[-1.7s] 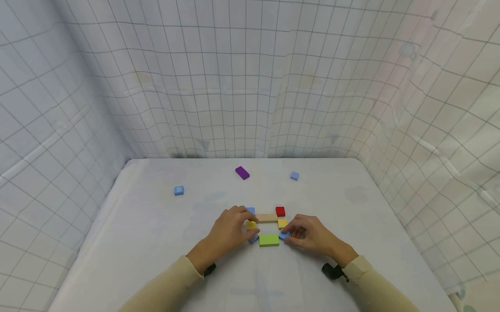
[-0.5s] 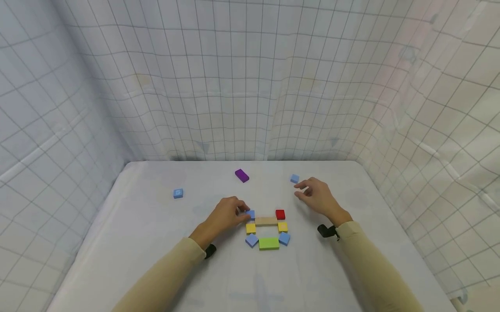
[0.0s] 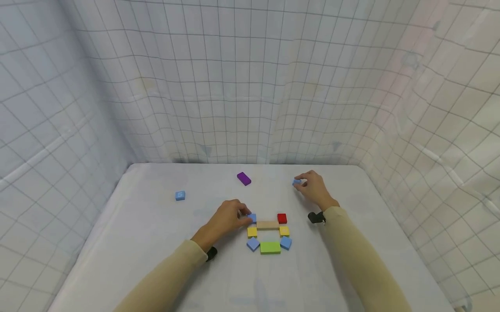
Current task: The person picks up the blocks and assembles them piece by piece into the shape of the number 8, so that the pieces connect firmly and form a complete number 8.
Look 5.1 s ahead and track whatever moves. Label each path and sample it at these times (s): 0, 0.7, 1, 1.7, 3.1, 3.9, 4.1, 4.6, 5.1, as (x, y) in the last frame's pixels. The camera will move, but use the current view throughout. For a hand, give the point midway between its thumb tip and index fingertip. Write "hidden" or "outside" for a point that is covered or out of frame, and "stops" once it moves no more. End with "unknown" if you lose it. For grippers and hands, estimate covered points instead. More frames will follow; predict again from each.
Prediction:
light blue square block: (297, 183) (293, 186) (289, 190) (285, 200) (279, 207) stops
left hand: (243, 218) (244, 219) (243, 219) (243, 219) (243, 218) (243, 218) (243, 218) (243, 217) (216, 196)
right hand: (287, 183) (286, 188) (282, 192) (275, 200) (271, 205) stops

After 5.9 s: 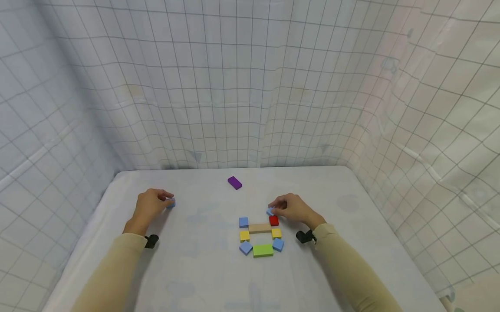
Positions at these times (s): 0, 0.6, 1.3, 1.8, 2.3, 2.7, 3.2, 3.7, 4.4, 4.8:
light blue square block: (172, 203) (185, 201) (206, 201) (219, 202) (229, 204) (236, 206) (241, 208) (243, 211) stops
left hand: (165, 198) (178, 199) (200, 200) (212, 202) (222, 203) (229, 205) (234, 207) (236, 208) stops

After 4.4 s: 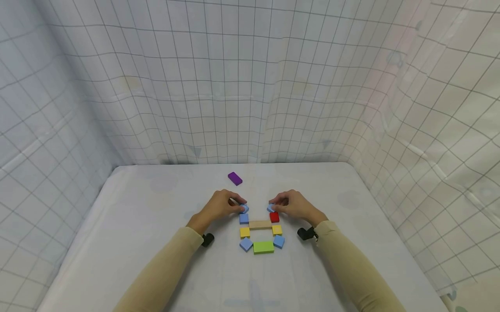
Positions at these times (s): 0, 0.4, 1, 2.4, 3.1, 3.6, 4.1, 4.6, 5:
purple rectangular block: (235, 179) (235, 179) (235, 179) (235, 179) (237, 181) (237, 184) (239, 187) (239, 189) (242, 193)
left hand: (237, 207) (238, 207) (238, 207) (229, 178) (230, 182) (231, 184) (231, 186) (231, 189) (234, 192)

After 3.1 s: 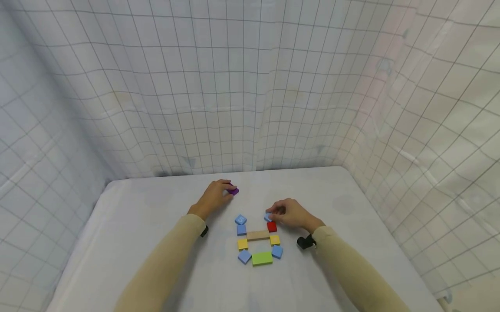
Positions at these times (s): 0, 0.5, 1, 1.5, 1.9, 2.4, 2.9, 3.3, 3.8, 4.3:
purple rectangular block: (233, 190) (233, 193) (235, 196) (236, 198) (239, 203) (244, 205) (249, 207) (252, 209) (254, 211) (255, 213)
left hand: (226, 192) (227, 194) (227, 196) (227, 198) (231, 202) (236, 205) (241, 206) (243, 208) (245, 210) (246, 211)

